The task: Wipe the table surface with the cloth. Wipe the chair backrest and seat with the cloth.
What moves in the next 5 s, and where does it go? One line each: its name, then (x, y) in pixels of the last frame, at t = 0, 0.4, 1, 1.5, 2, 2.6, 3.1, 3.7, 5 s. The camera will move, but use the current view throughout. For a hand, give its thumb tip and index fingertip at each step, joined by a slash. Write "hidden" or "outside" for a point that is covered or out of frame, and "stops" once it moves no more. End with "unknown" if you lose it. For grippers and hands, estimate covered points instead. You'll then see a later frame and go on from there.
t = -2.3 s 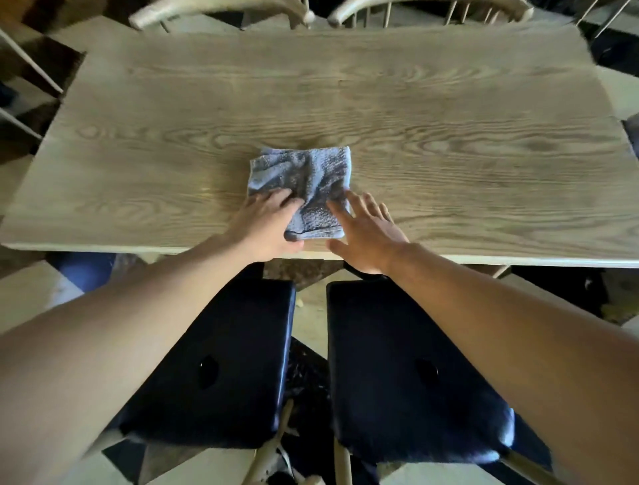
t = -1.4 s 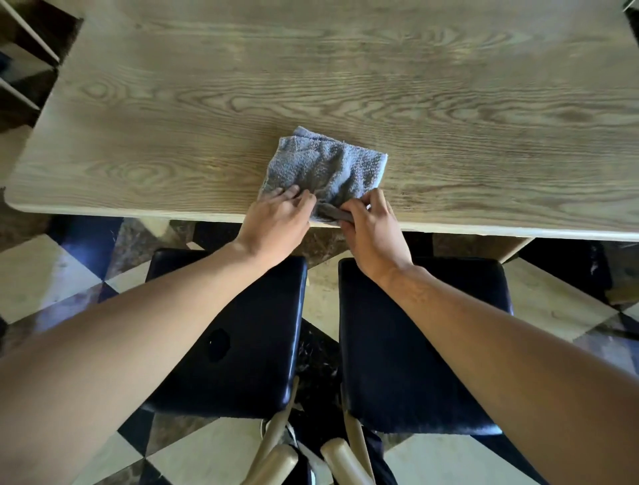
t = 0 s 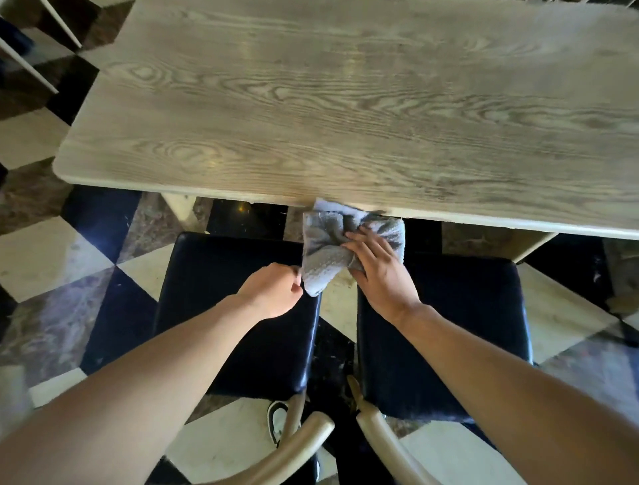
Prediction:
grey cleaning cloth: (349, 240) (392, 336) (380, 461) (400, 479) (384, 462) outside outside outside (588, 476)
left hand: (296, 284)/(294, 293) (335, 294)/(332, 303) (348, 308)/(353, 318) (381, 436)/(374, 422) (370, 412)/(354, 416) (503, 468)/(498, 480) outside outside (500, 467)/(491, 472)
right hand: (351, 271)/(347, 245) (395, 330)/(396, 335) outside/(384, 456) outside/(412, 441) outside/(404, 443) outside outside outside (614, 479)/(607, 474)

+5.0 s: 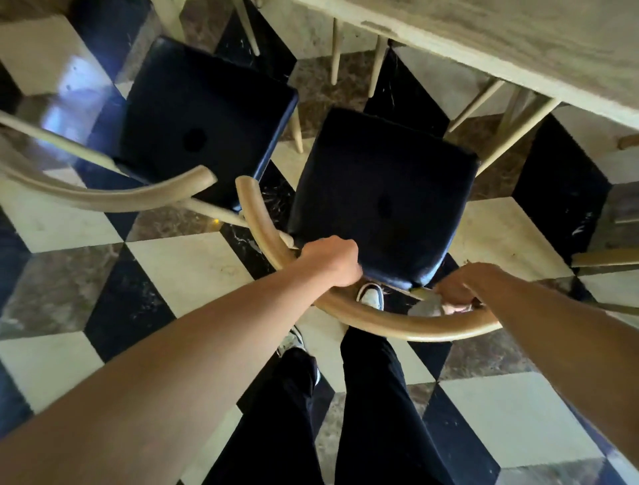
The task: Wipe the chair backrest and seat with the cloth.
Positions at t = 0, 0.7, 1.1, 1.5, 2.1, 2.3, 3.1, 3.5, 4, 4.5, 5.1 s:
grey cleaning cloth: (431, 305) (413, 294) (411, 296) (410, 298) (287, 231) (289, 242) (293, 251) (292, 242) (293, 221) (312, 163) (319, 149)
left hand: (353, 263)/(343, 263) (368, 239)/(360, 244) (340, 206)/(328, 212) (291, 172)/(289, 180) (280, 160)/(278, 169) (272, 158)/(273, 168) (279, 175)/(273, 186) (290, 180)/(277, 191) (290, 137)/(282, 143) (286, 159)/(283, 162) (283, 145)/(283, 148)
right hand: (450, 310)/(450, 313) (414, 295)/(416, 285) unknown

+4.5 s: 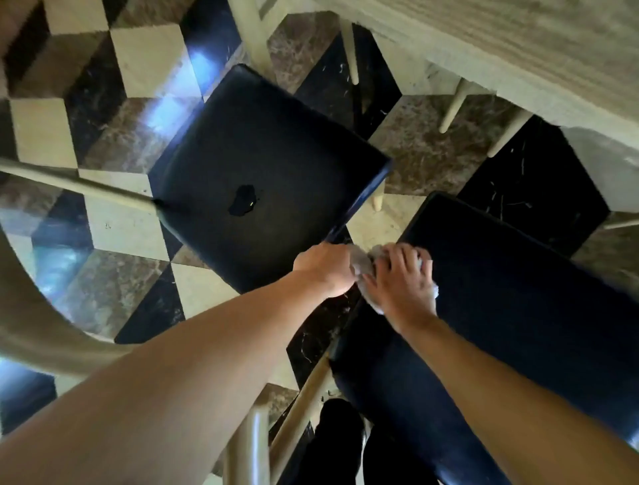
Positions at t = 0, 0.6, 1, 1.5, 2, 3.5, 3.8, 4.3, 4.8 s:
grey cleaning cloth: (384, 272) (400, 256) (360, 314) (524, 223) (446, 267) outside outside (562, 431) (456, 347)
left hand: (347, 266)/(341, 268) (347, 243)/(348, 243) (358, 251)/(356, 254) (406, 236)/(404, 216) (416, 216)/(409, 207) (492, 266)/(516, 240) (497, 270)/(509, 242) (478, 261)/(488, 229) (419, 241)/(419, 217)
right hand: (368, 276)/(385, 263) (371, 281)/(363, 257) (372, 347)/(340, 314) (501, 227)/(523, 204) (409, 299)/(404, 264) (617, 356)/(638, 327) (634, 371)/outside (506, 411)/(540, 401) (447, 388)/(447, 350)

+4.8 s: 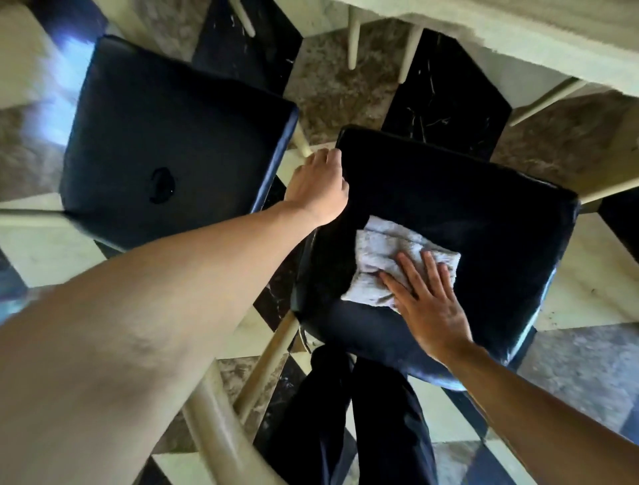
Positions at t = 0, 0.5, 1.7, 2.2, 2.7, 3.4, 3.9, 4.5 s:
grey cleaning cloth: (397, 263) (480, 194) (346, 315) (382, 319) (436, 363) (531, 321) (511, 337) (558, 222)
left hand: (338, 177)/(334, 155) (344, 201)/(345, 174) (344, 222)/(345, 204) (345, 233)/(344, 228) (374, 275)/(381, 238) (500, 258)/(486, 219) (499, 222)/(473, 178) (494, 224)/(478, 181)
right hand: (398, 300)/(391, 268) (431, 202)/(454, 178) (330, 351)/(312, 311) (378, 349)/(355, 312) (455, 383)/(424, 388) (512, 350)/(525, 315) (487, 346)/(512, 344) (544, 221)/(582, 198)

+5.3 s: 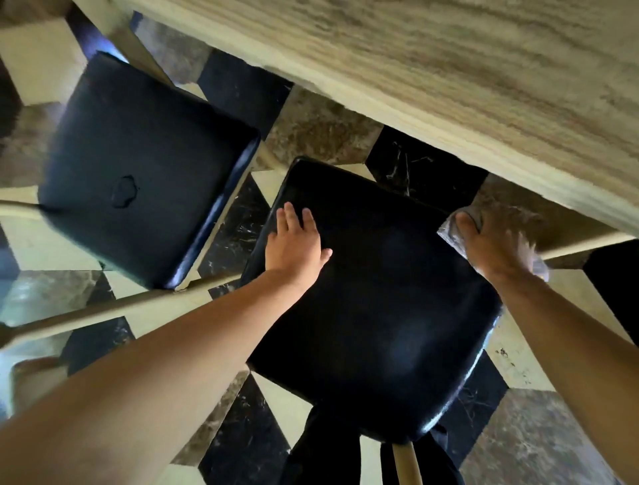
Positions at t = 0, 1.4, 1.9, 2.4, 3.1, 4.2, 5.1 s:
grey cleaning cloth: (487, 240) (261, 250) (285, 186) (249, 273) (254, 267) (483, 287) (405, 371)
right hand: (463, 213)/(475, 221) (232, 290)/(245, 271) (249, 220)/(271, 211) (220, 316)/(235, 294) (225, 311)/(234, 294) (454, 291)/(493, 271) (353, 360)/(377, 337)

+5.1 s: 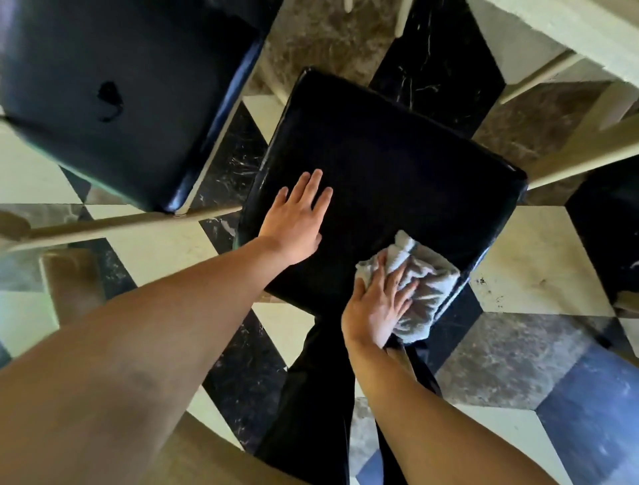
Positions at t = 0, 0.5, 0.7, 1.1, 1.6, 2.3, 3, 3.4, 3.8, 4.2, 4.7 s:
grey cleaning cloth: (409, 285) (338, 297) (402, 291) (486, 173) (472, 250) (337, 271) outside outside outside outside outside
left hand: (318, 229)/(326, 183) (298, 209)/(288, 170) (314, 217)/(305, 178) (363, 235)/(360, 188) (422, 255)/(419, 208) (324, 225)/(313, 177) outside outside outside outside outside
right hand: (361, 277)/(383, 257) (356, 336)/(333, 332) (432, 329)/(404, 322) (443, 195)/(453, 159) (441, 273)/(463, 236) (337, 237)/(335, 231) outside outside outside outside outside

